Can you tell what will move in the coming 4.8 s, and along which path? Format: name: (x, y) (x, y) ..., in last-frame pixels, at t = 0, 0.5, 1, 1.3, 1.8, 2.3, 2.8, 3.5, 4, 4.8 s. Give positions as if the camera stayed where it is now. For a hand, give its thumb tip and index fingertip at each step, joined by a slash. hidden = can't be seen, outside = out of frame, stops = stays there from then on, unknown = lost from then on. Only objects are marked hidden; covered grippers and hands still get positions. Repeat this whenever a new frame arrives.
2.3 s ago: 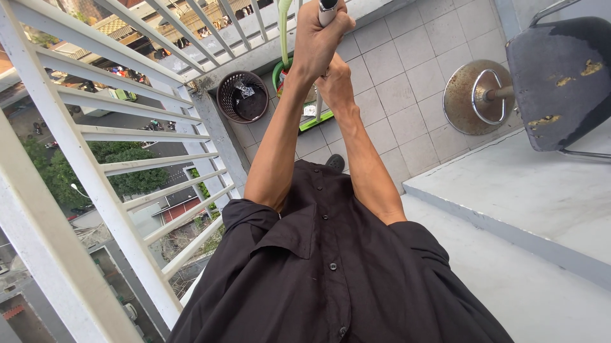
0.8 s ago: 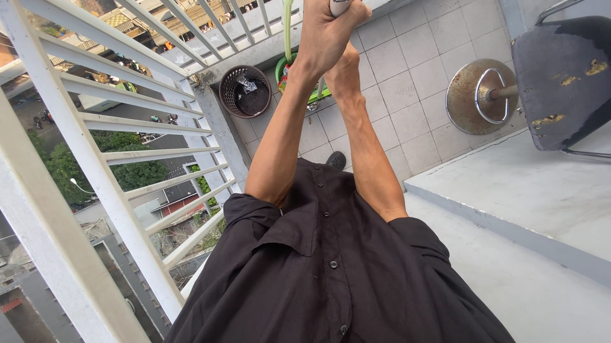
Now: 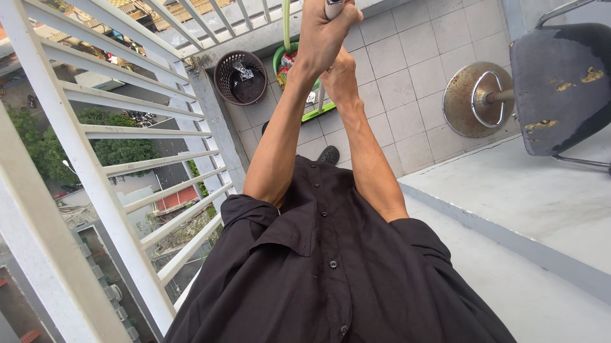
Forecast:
broom with white handle and green head: (326, 63) (326, 55) (327, 41) (328, 42) (330, 43) (336, 42) (336, 54) (331, 44) (326, 29) (334, 28)
left hand: (352, 6)/(346, 21) (357, 11)/(343, 22) outside/(346, 7) outside/(349, 5) outside/(352, 15) outside/(358, 14) outside/(355, 17) outside/(353, 5) outside outside/(357, 1)
right hand: (314, 58)/(318, 54) (316, 50)/(322, 46) (315, 35)/(323, 33) (315, 32)/(323, 33) (319, 35)/(325, 42) (326, 35)/(332, 39) (321, 52)/(327, 55) (320, 42)/(324, 39) (314, 31)/(321, 34) (317, 30)/(325, 37)

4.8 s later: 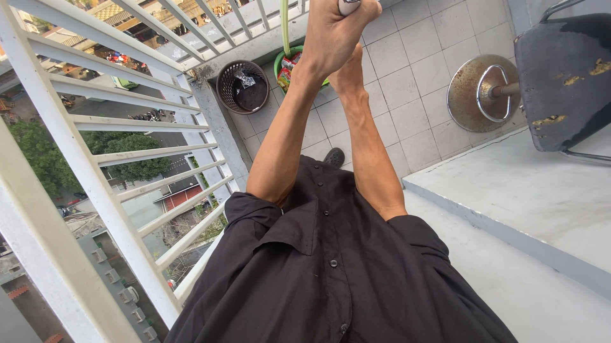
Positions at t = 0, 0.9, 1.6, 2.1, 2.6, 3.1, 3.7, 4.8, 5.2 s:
broom with white handle and green head: (335, 51) (339, 73) (310, 60) (306, 50) (305, 53) (308, 57) (313, 61) (316, 71) (309, 62)
left hand: (373, 3)/(357, 31) (371, 25)/(354, 36) (343, 8)/(324, 25) outside/(321, 23) (338, 4)/(322, 30) (336, 10)/(324, 36) (338, 11)/(323, 35) (342, 15)/(326, 36) (333, 5)/(318, 28)
right hand: (318, 49)/(326, 56) (326, 67)/(330, 64) (307, 50)/(318, 45) (299, 41)/(310, 38) (299, 45)/(312, 40) (300, 43)/(314, 37) (308, 51)/(317, 50) (310, 58)/(318, 60) (302, 49)/(312, 51)

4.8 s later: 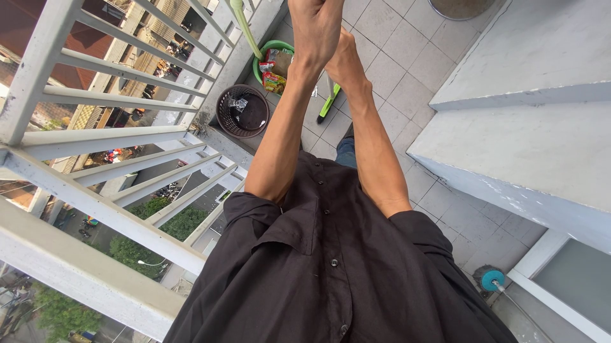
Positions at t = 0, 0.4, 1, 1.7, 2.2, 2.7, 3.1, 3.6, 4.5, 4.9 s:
broom with white handle and green head: (328, 53) (317, 49) (308, 39) (305, 36) (308, 36) (321, 33) (354, 25) (436, 12) outside outside
small silver wrapper: (314, 91) (309, 89) hidden hidden hidden hidden hidden (297, 68) stops
left hand: outside/(329, 12) outside/(317, 11) outside/(315, 6) outside/(312, 7) outside/(314, 8) outside/(331, 3) outside outside outside outside
right hand: (311, 46)/(319, 42) (297, 42)/(307, 38) (286, 38)/(301, 12) (285, 37)/(294, 24) (288, 38)/(297, 36) (302, 29)/(310, 38) (324, 26)/(336, 9) (384, 10)/outside (570, 20)/(599, 12) outside

